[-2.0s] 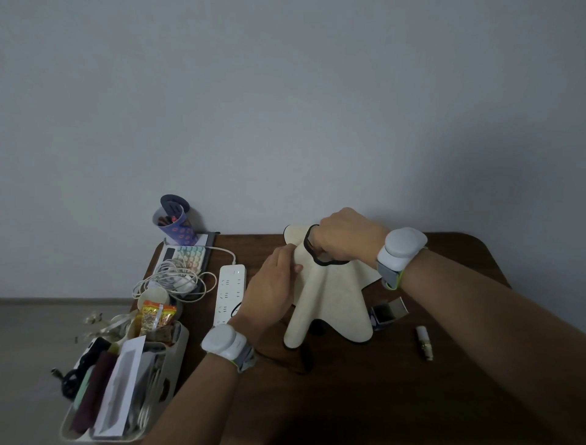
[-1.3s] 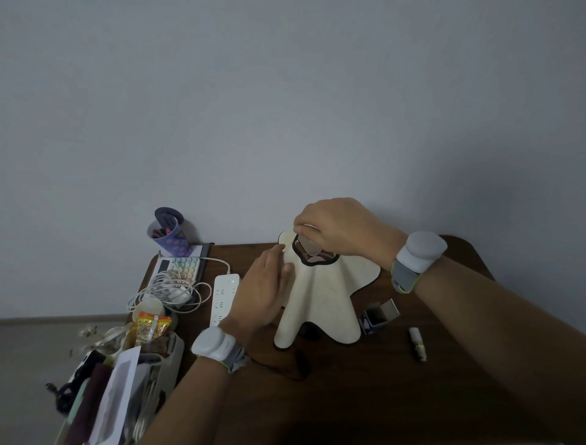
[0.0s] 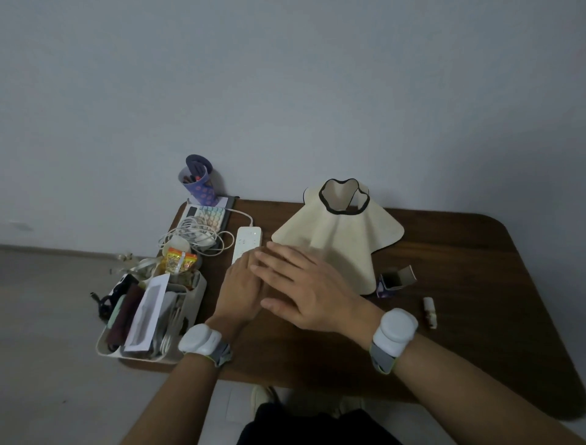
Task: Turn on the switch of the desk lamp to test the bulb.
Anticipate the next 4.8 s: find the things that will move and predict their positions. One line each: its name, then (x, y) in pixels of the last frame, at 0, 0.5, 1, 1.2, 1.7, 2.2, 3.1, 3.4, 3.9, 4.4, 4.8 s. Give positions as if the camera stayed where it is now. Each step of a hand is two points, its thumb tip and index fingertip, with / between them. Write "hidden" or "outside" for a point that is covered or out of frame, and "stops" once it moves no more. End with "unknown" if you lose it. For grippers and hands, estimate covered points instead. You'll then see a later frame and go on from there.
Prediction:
left hand: (272, 273)/(265, 251) (264, 302)/(257, 288) (299, 309)/(292, 295) (317, 314)/(312, 302) (321, 317)/(306, 306) (323, 326)/(308, 324) (304, 312)/(309, 322) (306, 312)/(312, 321) (305, 315)/(314, 317) (305, 318)/(317, 317) (300, 319)/(314, 315)
right hand: (265, 295)/(256, 259) (280, 343)/(270, 313) (326, 350)/(320, 312) (333, 345)/(331, 312) (333, 343)/(333, 315) (335, 344)/(333, 313) (323, 335)/(315, 310) (325, 332)/(318, 309) (319, 329)/(313, 298) (319, 326)/(311, 304) (323, 328)/(312, 303)

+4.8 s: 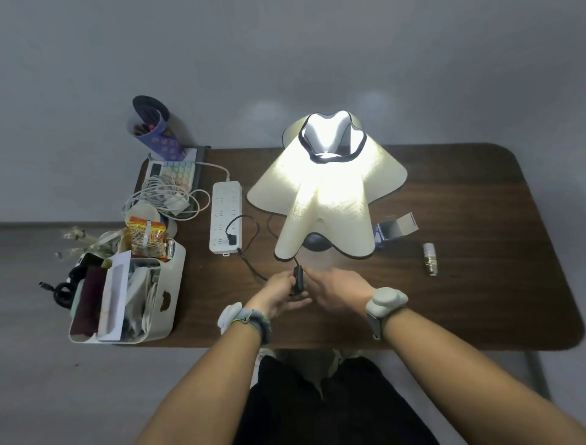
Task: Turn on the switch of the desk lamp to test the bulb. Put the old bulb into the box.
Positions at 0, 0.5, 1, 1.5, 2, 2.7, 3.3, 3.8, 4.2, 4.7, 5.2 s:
black inline lamp switch: (299, 280) (298, 278) (300, 278) (301, 277) (307, 271) (323, 271) stops
small white old bulb: (430, 259) (430, 259) (430, 259) (430, 259) (430, 259) (430, 259) (430, 259) (426, 252) (423, 249) (433, 192) (405, 222)
left hand: (291, 282)/(306, 276) (292, 282)/(306, 273) (294, 279)/(300, 274) (295, 271)/(300, 271) (309, 278)/(304, 266) (396, 277)/(366, 236) (400, 227)/(387, 215) (402, 239)/(385, 215) (404, 243)/(384, 219) (408, 243)/(389, 219) (409, 248)/(386, 225)
right hand: (316, 291)/(302, 265) (314, 287)/(302, 264) (317, 290)/(306, 257) (312, 291)/(303, 261) (323, 293)/(317, 266) (410, 272)/(411, 260) (440, 245)/(441, 230) (423, 257)/(428, 232) (423, 253)/(426, 245) (427, 200)/(434, 176) (408, 229)/(406, 214)

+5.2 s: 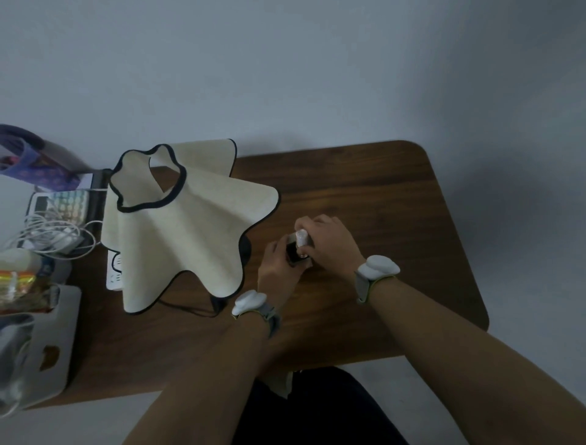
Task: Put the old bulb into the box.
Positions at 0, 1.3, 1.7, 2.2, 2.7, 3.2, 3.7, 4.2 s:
small blue cardboard bulb box: (296, 251) (302, 255) (304, 255) (304, 256) (305, 253) (309, 253) (309, 258) (315, 257)
left hand: (311, 264)/(289, 241) (315, 276)/(299, 248) (305, 258)/(301, 247) (300, 261)/(296, 251) (310, 265)/(299, 247) (314, 264)/(303, 245) (301, 254)/(304, 246) (309, 250)/(305, 243)
right hand: (302, 248)/(300, 232) (311, 238)/(309, 232) (311, 241)/(308, 235) (298, 247)/(301, 244) (301, 248)/(308, 245) (302, 250)/(309, 245) (309, 243)/(309, 254) (315, 242)/(313, 246)

